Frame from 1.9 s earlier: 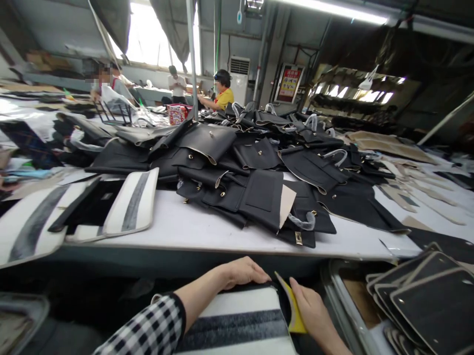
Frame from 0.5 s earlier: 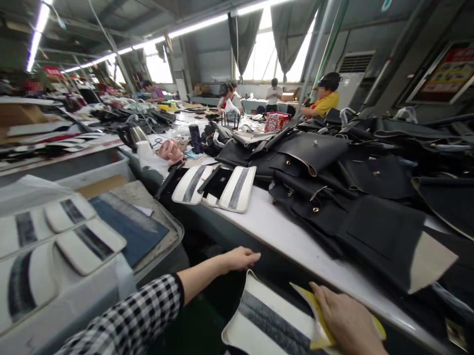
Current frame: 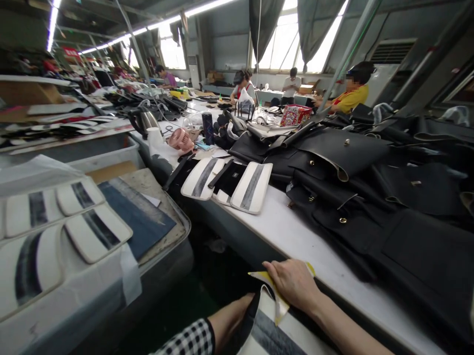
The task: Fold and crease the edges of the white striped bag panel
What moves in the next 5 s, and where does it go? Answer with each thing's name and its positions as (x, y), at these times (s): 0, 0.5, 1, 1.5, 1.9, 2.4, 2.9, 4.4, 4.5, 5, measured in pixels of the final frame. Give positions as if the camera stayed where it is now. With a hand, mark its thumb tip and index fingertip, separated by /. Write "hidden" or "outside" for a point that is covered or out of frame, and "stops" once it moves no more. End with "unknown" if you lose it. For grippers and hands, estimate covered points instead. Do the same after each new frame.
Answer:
black bag with white striped panel: (277, 339) (268, 331) (272, 332) (276, 336) (274, 337) (271, 339) (265, 341) (275, 340) (275, 340) (275, 346)
flat yellow creasing tool: (280, 289) (271, 284) (272, 286) (276, 288) (277, 292) (282, 303) (291, 315) (273, 274) (272, 274) (265, 275)
right hand: (269, 263)/(278, 280) (250, 266)/(264, 276) (250, 269)/(264, 278) (252, 272)/(266, 280) (253, 274)/(266, 282) (256, 280)/(270, 292) (265, 286)/(278, 304) (269, 296)/(259, 279) (269, 295)/(259, 279) (268, 295)/(256, 282)

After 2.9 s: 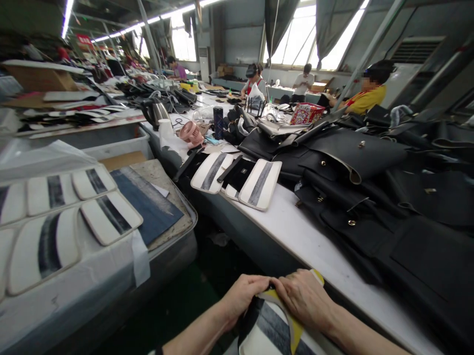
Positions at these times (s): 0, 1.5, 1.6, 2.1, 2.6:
black bag with white striped panel: (273, 330) (282, 331) (282, 330) (282, 336) (285, 350)
flat yellow creasing tool: (298, 310) (281, 269) (281, 269) (273, 269) (274, 275)
left hand: (272, 280)/(279, 291) (270, 291)/(283, 288) (270, 292)/(284, 289) (267, 291)/(282, 291) (275, 288)/(281, 288)
right hand: (273, 280)/(284, 298) (277, 289)/(267, 272) (277, 288)/(267, 272) (276, 289)/(264, 275) (275, 290)/(266, 281)

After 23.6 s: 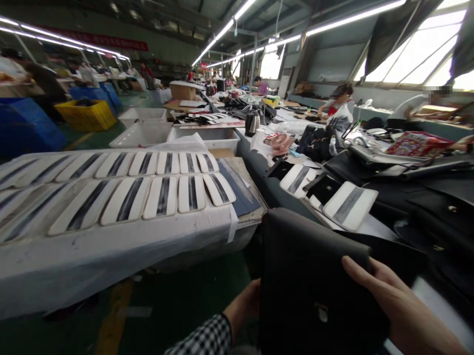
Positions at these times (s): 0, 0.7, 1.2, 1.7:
black bag with white striped panel: (318, 291) (275, 288) (299, 289) (303, 290)
left hand: (271, 277)/(278, 289) (254, 268)/(258, 259) (288, 269)/(277, 262) (292, 264)/(282, 273)
right hand: (343, 258)/(335, 250) (295, 293)/(293, 279) (333, 290)/(322, 287) (341, 289)/(328, 304)

